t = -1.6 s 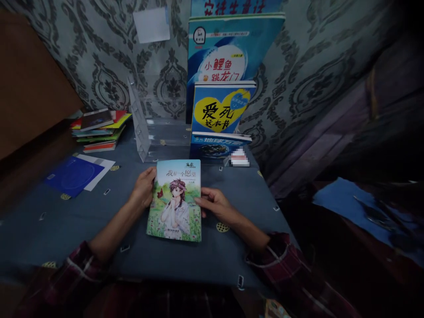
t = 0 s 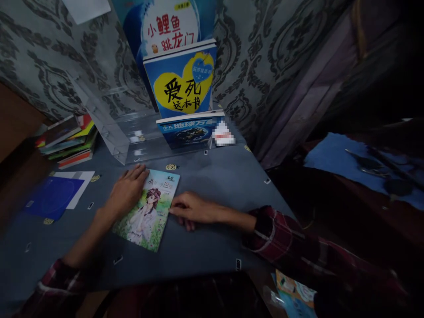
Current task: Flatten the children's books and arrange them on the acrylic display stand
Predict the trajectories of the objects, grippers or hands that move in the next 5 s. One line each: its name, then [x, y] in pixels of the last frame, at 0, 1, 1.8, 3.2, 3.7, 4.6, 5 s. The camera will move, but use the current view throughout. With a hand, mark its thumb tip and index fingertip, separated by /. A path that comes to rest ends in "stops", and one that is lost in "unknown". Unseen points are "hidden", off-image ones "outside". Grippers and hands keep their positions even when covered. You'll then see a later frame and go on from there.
left hand: [145, 180]/[151, 174] [173, 185]/[170, 190] [162, 207]/[168, 194] [156, 239]/[162, 230] [144, 213]/[150, 200] [144, 195]/[142, 179] [139, 192]/[134, 179]
right hand: [165, 211]/[175, 216] [185, 160]/[177, 157] [179, 176]/[173, 174] [164, 228]/[158, 230] [158, 228]/[150, 218] [153, 218]/[154, 185] [154, 244]/[152, 197]

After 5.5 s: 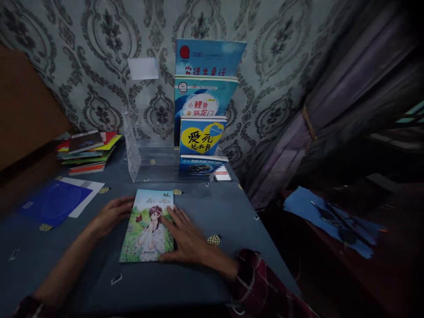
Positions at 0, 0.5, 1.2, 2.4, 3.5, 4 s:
light blue and green book with illustrated girl: [150, 224] [162, 224] [190, 214] [197, 212] [197, 193] [196, 182]
left hand: [139, 203]/[137, 200] [154, 207]/[154, 200] [179, 200]/[177, 196] [184, 218]/[185, 217] [189, 202]/[189, 198] [193, 192]/[190, 186]

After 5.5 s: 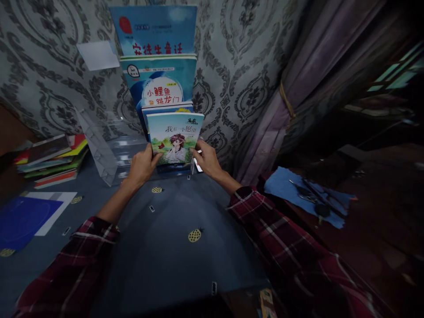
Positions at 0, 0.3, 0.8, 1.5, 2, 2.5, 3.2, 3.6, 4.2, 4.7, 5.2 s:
light blue and green book with illustrated girl: [175, 140] [171, 151] [174, 156] [175, 155] [175, 156] [174, 155] [175, 156] [175, 156] [176, 159] stops
left hand: [160, 154]/[154, 150] [160, 161]/[151, 162] [159, 163]/[153, 164] [158, 163]/[155, 164] [158, 164]/[155, 163] [155, 158]/[154, 155] [154, 155]/[155, 153] [154, 155]/[156, 155] [156, 162]/[155, 158] [116, 182]/[119, 175] [50, 161]/[52, 153]
right hand: [189, 148]/[191, 153] [188, 157]/[191, 160] [190, 159]/[190, 150] [192, 156]/[189, 151] [192, 156]/[190, 152] [193, 150]/[193, 143] [196, 144]/[192, 140] [195, 143]/[193, 141] [196, 150]/[196, 145] [182, 179]/[187, 173] [162, 203]/[162, 204]

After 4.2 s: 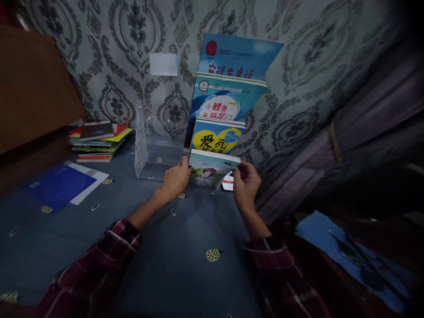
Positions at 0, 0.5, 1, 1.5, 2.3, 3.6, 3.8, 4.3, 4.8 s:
dark brown book with white barcode label: [97, 130] [97, 130] [97, 130] [98, 129] [97, 152] [95, 171] [99, 176] [108, 192] [124, 214]
left hand: [190, 168]/[189, 163] [147, 176]/[151, 169] [97, 141]/[99, 134] [90, 140]/[93, 136] [88, 172]/[95, 161] [83, 191]/[95, 178] [86, 196]/[102, 183] [93, 219]/[109, 206] [143, 240]/[149, 230]
right hand: [234, 168]/[234, 162] [212, 192]/[216, 187] [186, 210]/[184, 210] [187, 208]/[183, 209] [184, 211]/[182, 212] [187, 212]/[182, 212] [186, 212]/[182, 211] [186, 212]/[182, 212] [179, 220]/[173, 216]

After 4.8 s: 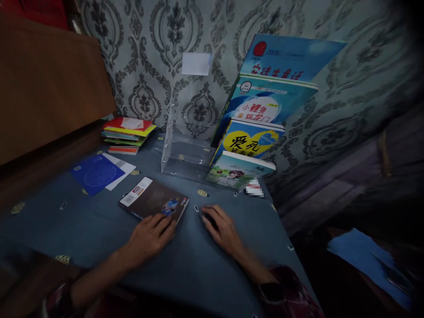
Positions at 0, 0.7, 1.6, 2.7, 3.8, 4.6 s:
dark brown book with white barcode label: [154, 204] [162, 209] [165, 216] [211, 240] stops
left hand: [171, 230]/[176, 222] [146, 193]/[148, 185] [151, 195]/[154, 186] [216, 170]/[213, 172] [215, 167]/[212, 172] [193, 201]/[193, 202]
right hand: [205, 217]/[199, 212] [186, 220]/[182, 206] [186, 236]/[184, 216] [256, 182]/[252, 175] [258, 172]/[253, 167] [239, 197]/[233, 193]

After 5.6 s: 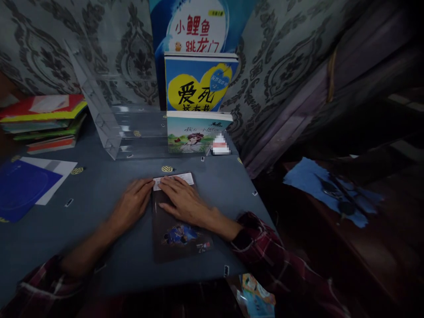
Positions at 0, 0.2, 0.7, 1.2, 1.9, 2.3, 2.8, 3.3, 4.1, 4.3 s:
dark brown book with white barcode label: [180, 216] [180, 216] [180, 216] [180, 216] [180, 216] [167, 197] [169, 198] [168, 197] [171, 189] [171, 189]
left hand: [150, 191]/[158, 184] [151, 190]/[158, 184] [150, 190]/[158, 183] [167, 204]/[169, 192] [156, 224]/[175, 212] [198, 179]/[189, 174] [198, 175]/[187, 179] [199, 176]/[189, 178] [174, 222]/[179, 198] [181, 219]/[183, 202]
right hand: [159, 205]/[154, 186] [159, 204]/[155, 187] [173, 192]/[166, 180] [186, 183]/[178, 178] [197, 165]/[191, 164] [202, 157]/[196, 160] [206, 154]/[198, 157] [204, 161]/[197, 167] [195, 168]/[185, 167] [193, 171]/[183, 170]

